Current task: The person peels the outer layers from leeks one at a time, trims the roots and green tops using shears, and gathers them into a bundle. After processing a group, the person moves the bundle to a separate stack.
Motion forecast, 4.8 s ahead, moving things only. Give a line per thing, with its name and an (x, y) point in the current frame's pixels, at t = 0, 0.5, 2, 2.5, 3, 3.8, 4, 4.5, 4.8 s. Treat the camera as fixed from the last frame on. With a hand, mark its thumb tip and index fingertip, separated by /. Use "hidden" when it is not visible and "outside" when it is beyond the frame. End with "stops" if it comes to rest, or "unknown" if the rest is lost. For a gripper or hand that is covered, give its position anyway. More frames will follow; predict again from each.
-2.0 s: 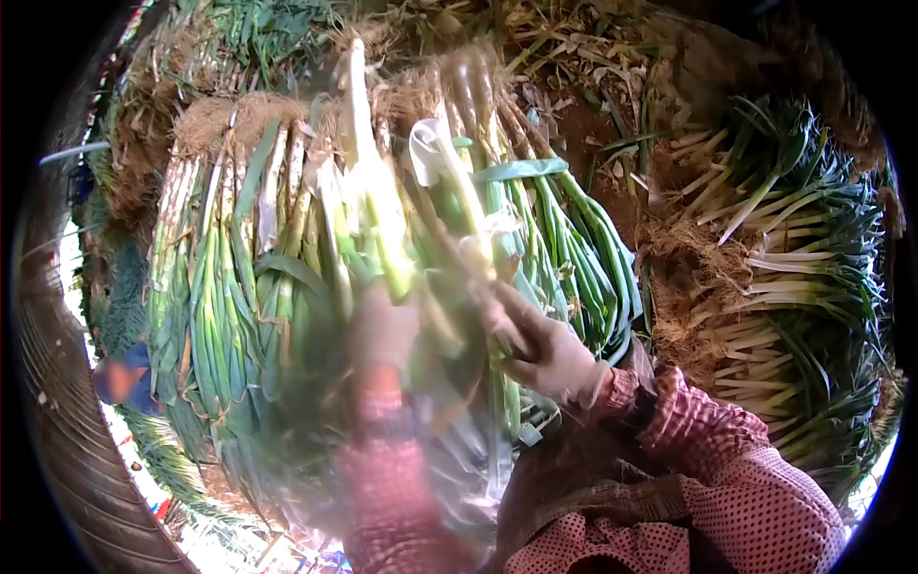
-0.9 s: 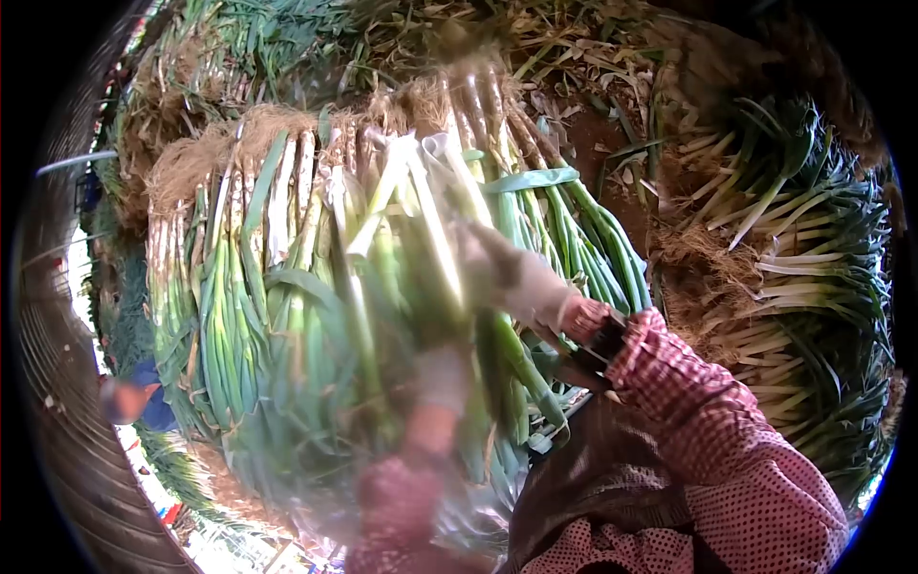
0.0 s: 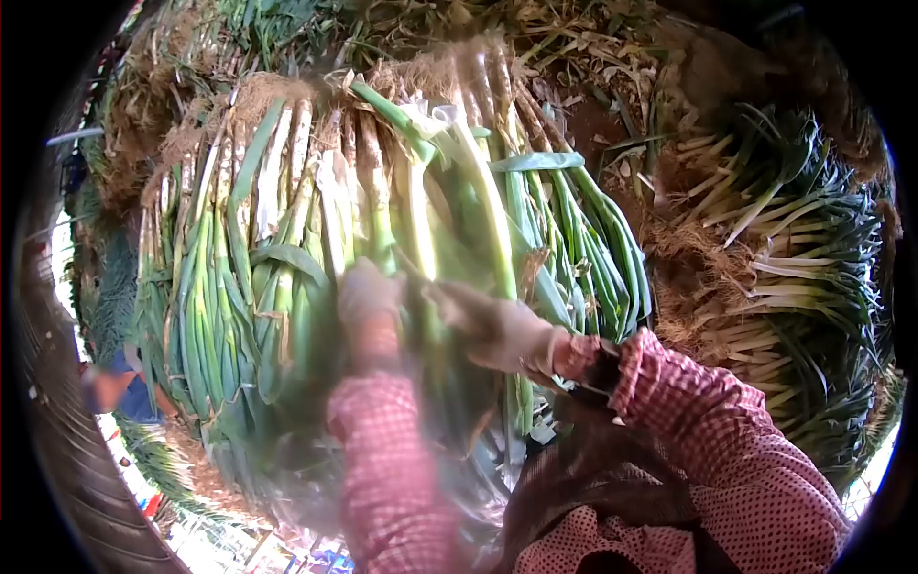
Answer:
small trimming knife: (420, 280) (452, 297) (428, 220) (412, 196) (404, 175) (459, 178) (449, 187) (407, 263) (418, 243)
long straight leek: (384, 258) (403, 255) (415, 229) (413, 242) (433, 238) (459, 245) (456, 244) (447, 252) (447, 252)
slender leek: hidden hidden hidden hidden hidden hidden hidden (384, 246) (387, 264)
left hand: (407, 275)/(370, 272) (420, 286)/(385, 281) (424, 283)/(396, 278) (395, 307)/(408, 310) (403, 323)/(414, 329) (445, 321)/(449, 314) (432, 317)/(442, 327) (439, 312)/(410, 285) (388, 289)/(369, 280)
right hand: (472, 344)/(447, 285) (503, 369)/(481, 294) (465, 280)/(448, 229) (445, 263)/(442, 196) (429, 238)/(418, 179) (479, 249)/(474, 196) (467, 257)/(458, 229) (461, 317)/(434, 258) (474, 316)/(453, 242)

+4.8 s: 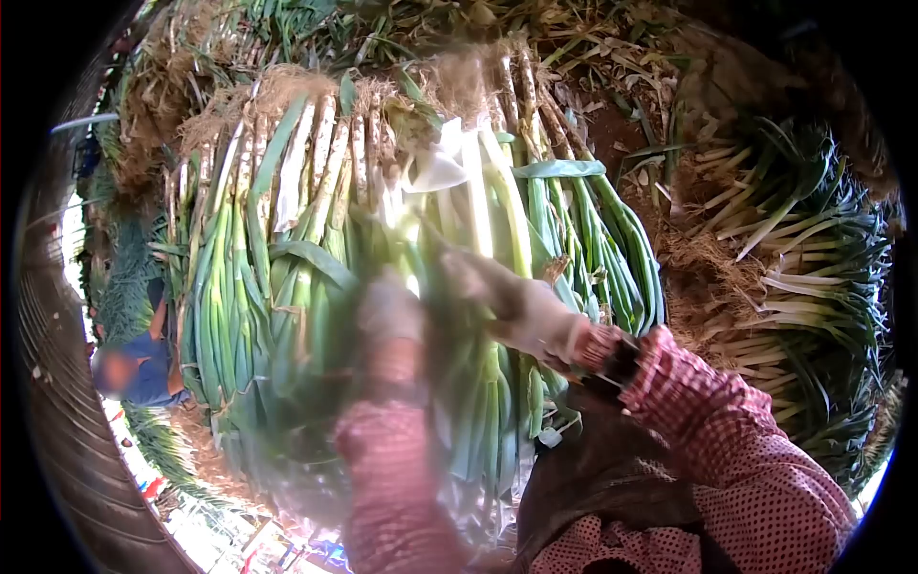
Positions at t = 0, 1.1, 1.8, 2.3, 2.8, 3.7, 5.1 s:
small trimming knife: (442, 247) (415, 273) (466, 308) (435, 303) (413, 296) (405, 215) hidden
slender leek: (409, 265) (440, 264) stops
thin brown-skinned leek: hidden (370, 225) (401, 241) (395, 232) (359, 241) (382, 226) (379, 303)
left hand: (408, 289)/(389, 279) (419, 287)/(414, 289) (398, 282)/(396, 280) (375, 256)/(380, 263) (349, 264)/(362, 256) (339, 187)/(352, 185) (299, 265)/(294, 262)
right hand: (493, 322)/(476, 247) (483, 332)/(448, 272) (521, 390)/(498, 304) (495, 373)/(472, 305) (468, 360)/(450, 304) (445, 276)/(425, 224) (385, 273)/(353, 224)

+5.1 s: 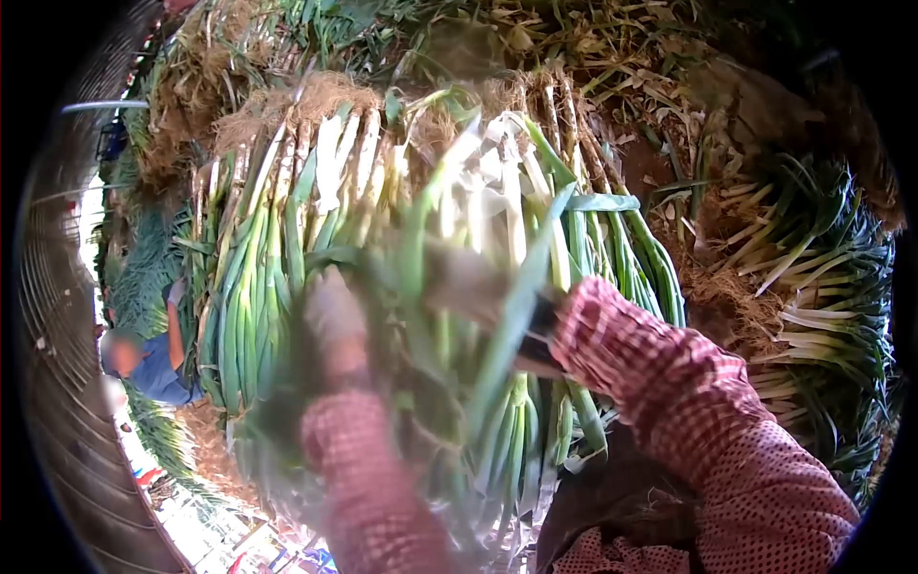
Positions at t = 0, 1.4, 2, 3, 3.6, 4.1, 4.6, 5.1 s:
small trimming knife: hidden hidden (435, 358) (445, 402) (469, 386) (463, 292) (486, 362) (483, 355)
leek with bushy roots: (366, 230) (430, 329) (393, 348) (413, 382) (428, 373) (431, 360) (444, 347) (455, 354)
long loose green leaf: (413, 237) (554, 327) (563, 372) (584, 397) (593, 384) (559, 318) (587, 343) (590, 335)
left hand: (336, 278)/(331, 275) (431, 385)/(412, 381) (395, 370)/(393, 354) (383, 361)/(387, 347) (404, 382)/(397, 361) (436, 390)/(420, 388) (443, 393)/(446, 381) (442, 411)/(461, 414)
right hand: (432, 295)/(402, 243) (504, 391)/(485, 344) (479, 432)/(455, 384) (503, 475)/(482, 437) (509, 450)/(479, 414) (489, 356)/(469, 312) (532, 433)/(511, 388) (538, 425)/(506, 377)

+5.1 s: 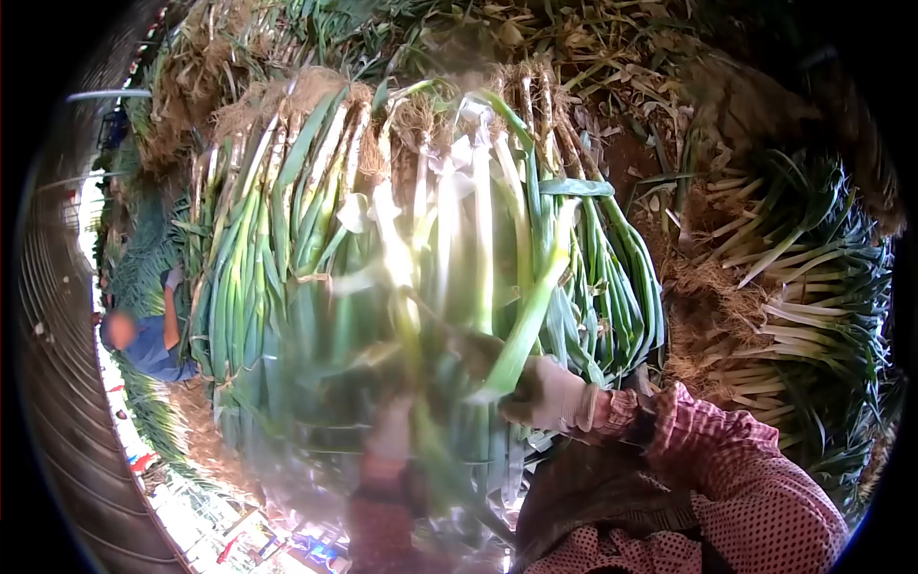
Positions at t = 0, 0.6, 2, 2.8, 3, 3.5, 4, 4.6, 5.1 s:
small trimming knife: (435, 319) (426, 245) hidden hidden hidden hidden (441, 320) (434, 322) (435, 253)
leek with bushy roots: (407, 316) (402, 328) (442, 290) stops
leek with dangling leaf: hidden (349, 228) (359, 246) (379, 275) (395, 286) (398, 281) (403, 279) (407, 277) (410, 274)
long loose green leaf: (538, 304) (504, 257) (480, 236) (431, 227) (488, 281) (513, 295) (539, 319) (531, 321) (516, 252)
left hand: (403, 376)/(424, 383) (386, 375)/(420, 408) (372, 266)/(358, 255) (366, 339)/(377, 342) (379, 331)/(393, 326) (382, 325)/(390, 320) (409, 331)/(397, 323) (412, 336)/(402, 330) (415, 334)/(402, 332)
right hand: (487, 390)/(455, 340) (464, 324)/(450, 292) (482, 344)/(455, 286) (461, 331)/(440, 264) (499, 414)/(476, 352) (489, 386)/(468, 340) (482, 401)/(470, 349) (478, 414)/(465, 338) (447, 315)/(442, 274)

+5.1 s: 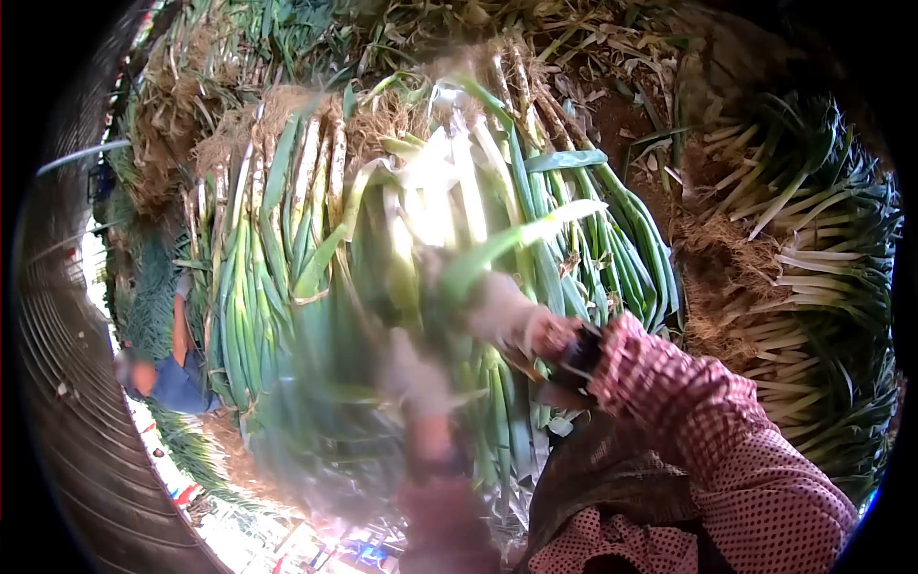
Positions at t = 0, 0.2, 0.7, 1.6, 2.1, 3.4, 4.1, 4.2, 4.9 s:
small trimming knife: (426, 254) (414, 213) hidden hidden (493, 259) (431, 196) hidden hidden hidden
leek with bushy roots: (442, 244) (442, 244) (442, 244) (481, 266) hidden (433, 231) stops
leek with dangling leaf: (403, 280) (403, 277) (381, 281) (394, 262) stops
long loose green leaf: (509, 240) (494, 183) (456, 189) (528, 232) (571, 274) (505, 198) (544, 236) (542, 222) (501, 185)
left hand: (420, 337)/(406, 337) (413, 346)/(400, 337) (390, 354)/(384, 320) (470, 321)/(465, 301) (440, 336)/(452, 326) (424, 291)/(409, 275) (435, 299)/(422, 281) (438, 298)/(423, 280) (433, 298)/(424, 293)
right hand: (447, 315)/(437, 273) (431, 272)/(420, 241) (464, 276)/(462, 210) (509, 316)/(509, 241) (514, 321)/(504, 264) (436, 233)/(437, 193) (499, 261)/(488, 229) (486, 266)/(475, 237) (489, 260)/(486, 243)

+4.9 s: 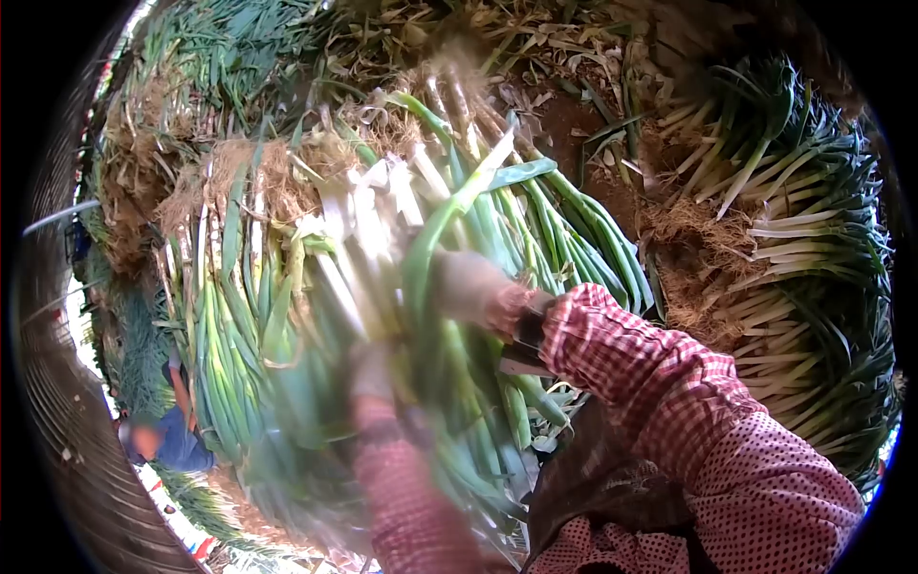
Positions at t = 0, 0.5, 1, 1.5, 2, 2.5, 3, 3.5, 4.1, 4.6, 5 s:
thick curved peeled leek: (439, 189) (439, 189) (439, 189) (439, 189) (439, 189) (437, 225) (438, 229) (391, 270) (390, 278) (445, 290) (440, 296)
long straight leek: (415, 222) (415, 222) (415, 222) (415, 222) (415, 222) (415, 222) (416, 269) (419, 268) (447, 301) (501, 296) (487, 305)
leek with bushy roots: (380, 265) (380, 265) (380, 265) (380, 265) (380, 265) (380, 265) (393, 264) (394, 277) (437, 290) (518, 300) (506, 302)
long loose green leaf: (445, 215) (482, 227) (448, 213) (520, 280) (520, 280) (407, 243) (229, 123) hidden hidden hidden hidden
left hand: (396, 338)/(387, 333) (400, 340)/(388, 330) (401, 335)/(387, 325) (463, 327)/(426, 314) (249, 228)/(250, 226) (326, 297)/(336, 296) (446, 297)/(426, 298) (428, 316)/(410, 321) (493, 347)/(475, 323) (449, 315)/(438, 311) (381, 286)/(325, 287)
right hand: (443, 294)/(438, 276) (477, 259)/(475, 209) (448, 274)/(446, 232) (559, 273)/(568, 232) (559, 267)/(559, 226) (453, 225)/(467, 216) (462, 226)/(467, 223) (437, 286)/(434, 283) (488, 273)/(450, 277) (561, 296)/(489, 285) (537, 276)/(488, 268)

